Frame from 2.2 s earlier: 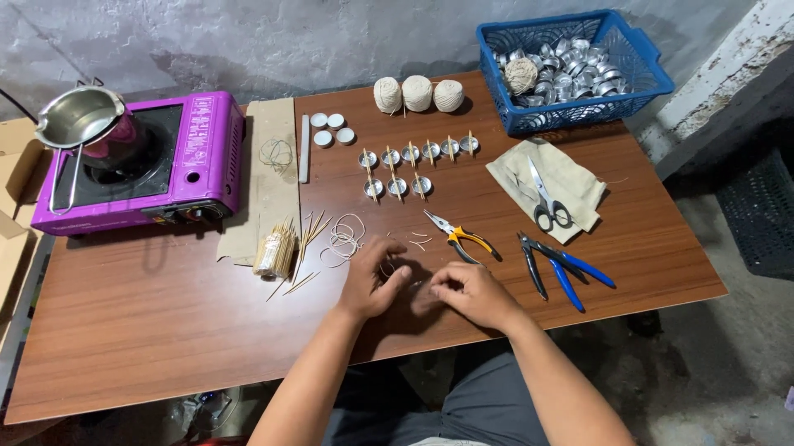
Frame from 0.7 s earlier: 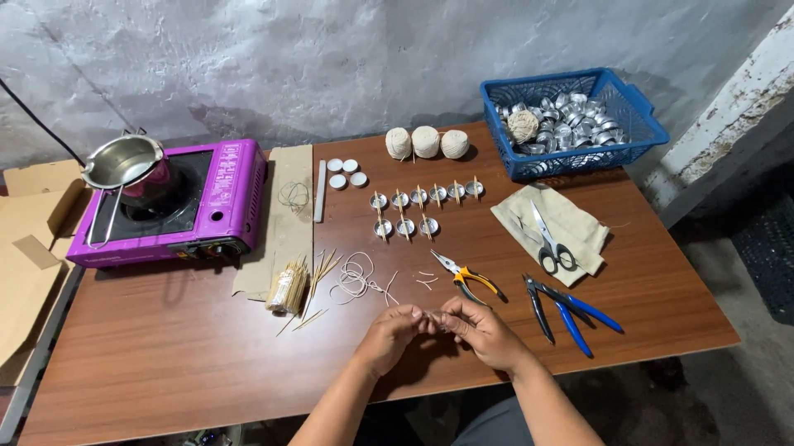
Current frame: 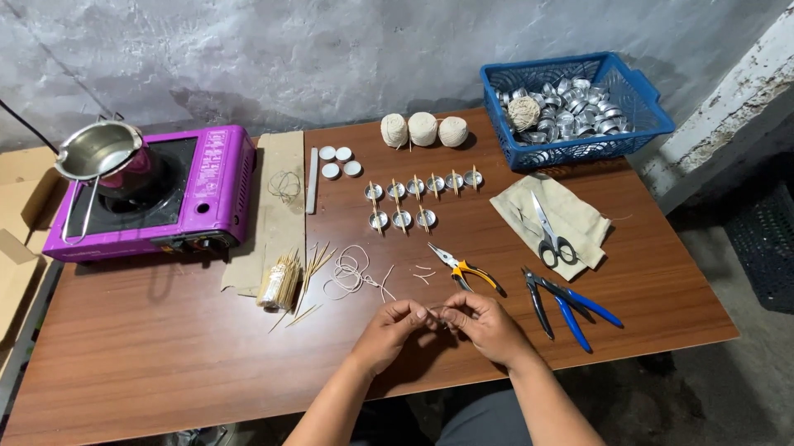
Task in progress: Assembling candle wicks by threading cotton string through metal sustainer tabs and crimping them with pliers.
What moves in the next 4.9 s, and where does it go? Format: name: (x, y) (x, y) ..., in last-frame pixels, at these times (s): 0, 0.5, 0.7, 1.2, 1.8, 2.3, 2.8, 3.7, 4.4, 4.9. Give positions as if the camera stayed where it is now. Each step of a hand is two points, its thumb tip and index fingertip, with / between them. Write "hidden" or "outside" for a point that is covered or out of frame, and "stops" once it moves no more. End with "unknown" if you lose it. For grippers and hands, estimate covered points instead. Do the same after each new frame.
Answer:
thin wire coil: (439, 320) (445, 320) (443, 320) (439, 318) (437, 321) (435, 322) (438, 325) (440, 324) (457, 326) hidden
pair of wooden toothpicks: (303, 316) (303, 316) (303, 316) (303, 316) (303, 316) (312, 314) (325, 309) (389, 316) stops
left hand: (426, 312)/(429, 323) (434, 320)/(432, 311) (432, 320)/(432, 314) (426, 318)/(426, 317) (355, 322)/(350, 309) (306, 321)/(303, 320) (321, 315)/(315, 314) (392, 323)/(394, 317) stops
right hand: (443, 315)/(440, 320) (447, 309)/(445, 303) (449, 307)/(446, 306) (443, 306)/(440, 302) (446, 306)/(443, 302) (445, 306)/(441, 303) (445, 308)/(442, 304) (448, 310)/(444, 307) (463, 313)/(470, 293) (428, 285)/(431, 281)

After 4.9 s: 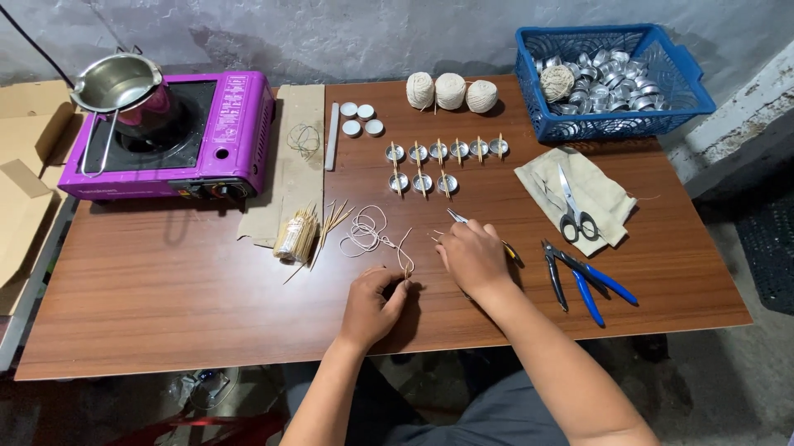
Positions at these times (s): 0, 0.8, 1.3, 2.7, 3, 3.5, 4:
short cotton wick piece: (435, 240) (427, 259) (419, 269) (420, 273) (420, 273) (418, 282) (421, 284)
right hand: (442, 250)/(446, 246) (432, 267)/(430, 262) (425, 270)/(423, 268) (428, 277)/(426, 265) (428, 278)/(425, 263) (423, 280)/(418, 277) (422, 283)/(413, 271)

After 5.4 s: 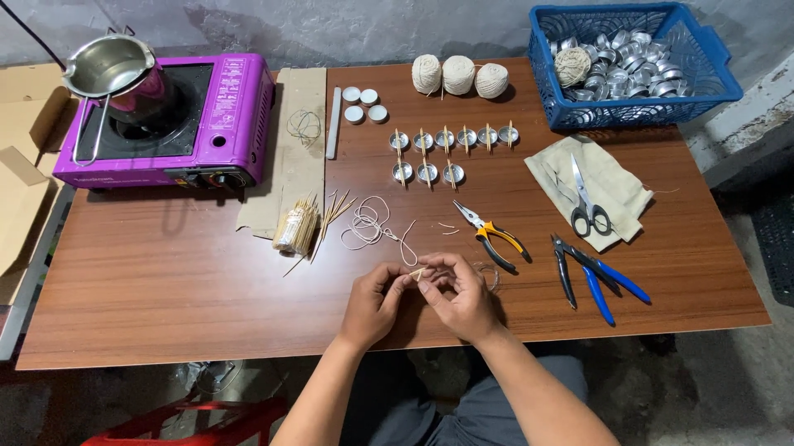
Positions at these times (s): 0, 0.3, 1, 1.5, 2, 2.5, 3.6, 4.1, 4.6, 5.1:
thin wire coil: (490, 278) (490, 278) (490, 278) (490, 278) (490, 278) (490, 278) (490, 278) (451, 271) (429, 296) (417, 302)
left hand: (407, 276)/(412, 276) (411, 278)/(415, 278) (412, 280)/(416, 279) (409, 277)/(414, 278) (408, 276)/(415, 281) (418, 284)/(423, 292) (408, 280)/(411, 292) (407, 278)/(408, 296) (407, 277)/(409, 295) (414, 281)/(417, 290)
right hand: (420, 283)/(427, 263) (413, 283)/(416, 267) (417, 274)/(416, 282) (419, 276)/(418, 279) (424, 278)/(417, 268) (425, 273)/(421, 278) (486, 251)/(487, 239) (464, 263)/(460, 263) (436, 275)/(438, 273) (422, 285)/(416, 274)

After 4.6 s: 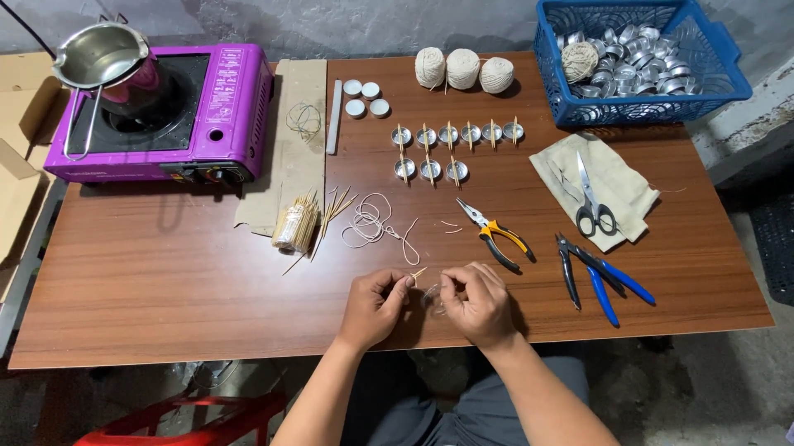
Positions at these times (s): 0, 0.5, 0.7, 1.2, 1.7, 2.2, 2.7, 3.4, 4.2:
thin wire coil: (434, 299) (422, 305) (425, 305) (427, 310) (431, 313) (434, 301) (437, 314) (437, 314) (442, 311)
pair of wooden toothpicks: (417, 274) (419, 280) (420, 280) (426, 283) (425, 285) (428, 288) (418, 277) stops
short cotton wick piece: (413, 280) (419, 285) (419, 285) (421, 288) (422, 290) (424, 293) (413, 283) stops
left hand: (410, 277)/(411, 296) (417, 281)/(420, 290) (416, 282)/(418, 290) (418, 285)/(419, 296) (417, 286)/(421, 293) (420, 290)/(423, 299) (408, 279)/(413, 293) stops
right hand: (440, 275)/(442, 274) (426, 286)/(420, 274) (430, 287)/(422, 266) (428, 298)/(419, 280) (426, 289)/(423, 287) (431, 292)/(429, 293) (430, 284)/(427, 274) (425, 297)/(426, 294) (430, 287)/(426, 290)

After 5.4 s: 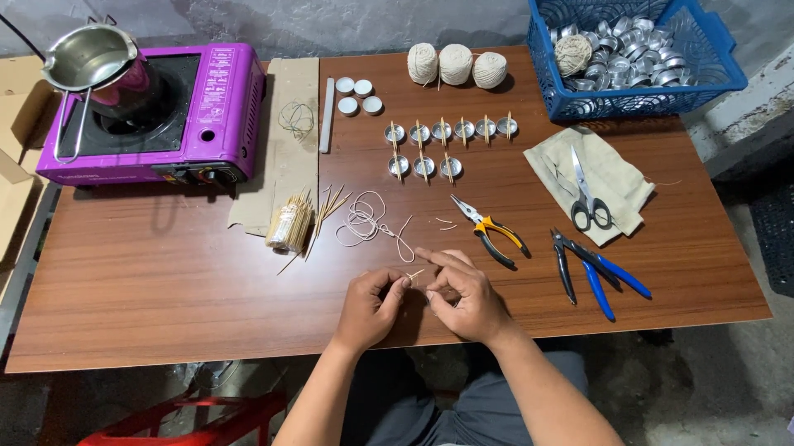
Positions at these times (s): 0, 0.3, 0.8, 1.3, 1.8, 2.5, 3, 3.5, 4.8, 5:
thin wire coil: (434, 297) hidden hidden hidden hidden hidden (437, 309) (425, 316) hidden hidden
right hand: (425, 292)/(429, 292) (428, 286)/(430, 290) (427, 282)/(428, 284) (424, 284)/(421, 270) (417, 292)/(414, 261) (421, 288)/(410, 267) (420, 294)/(411, 271) stops

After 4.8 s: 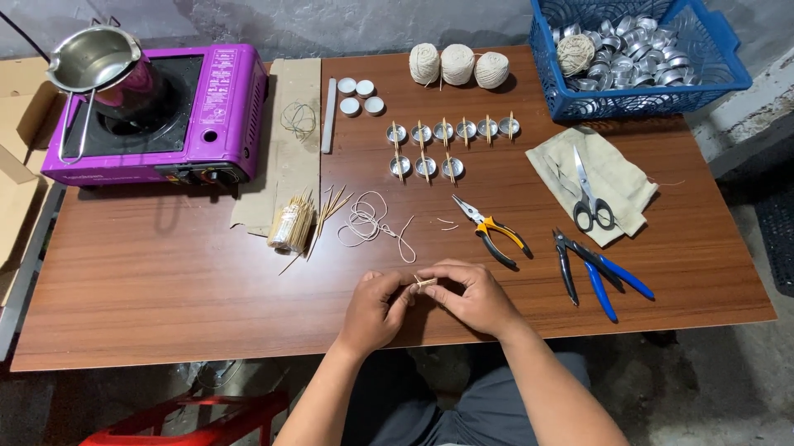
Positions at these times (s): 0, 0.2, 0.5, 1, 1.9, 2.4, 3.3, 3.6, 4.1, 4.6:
right hand: (425, 290)/(415, 275) (425, 290)/(417, 273) (425, 287)/(416, 276) (427, 288)/(419, 267) (423, 289)/(415, 277) (422, 284)/(415, 276) (425, 284)/(421, 280) (428, 282)/(422, 280) (431, 288)/(432, 292) (429, 288)/(433, 292)

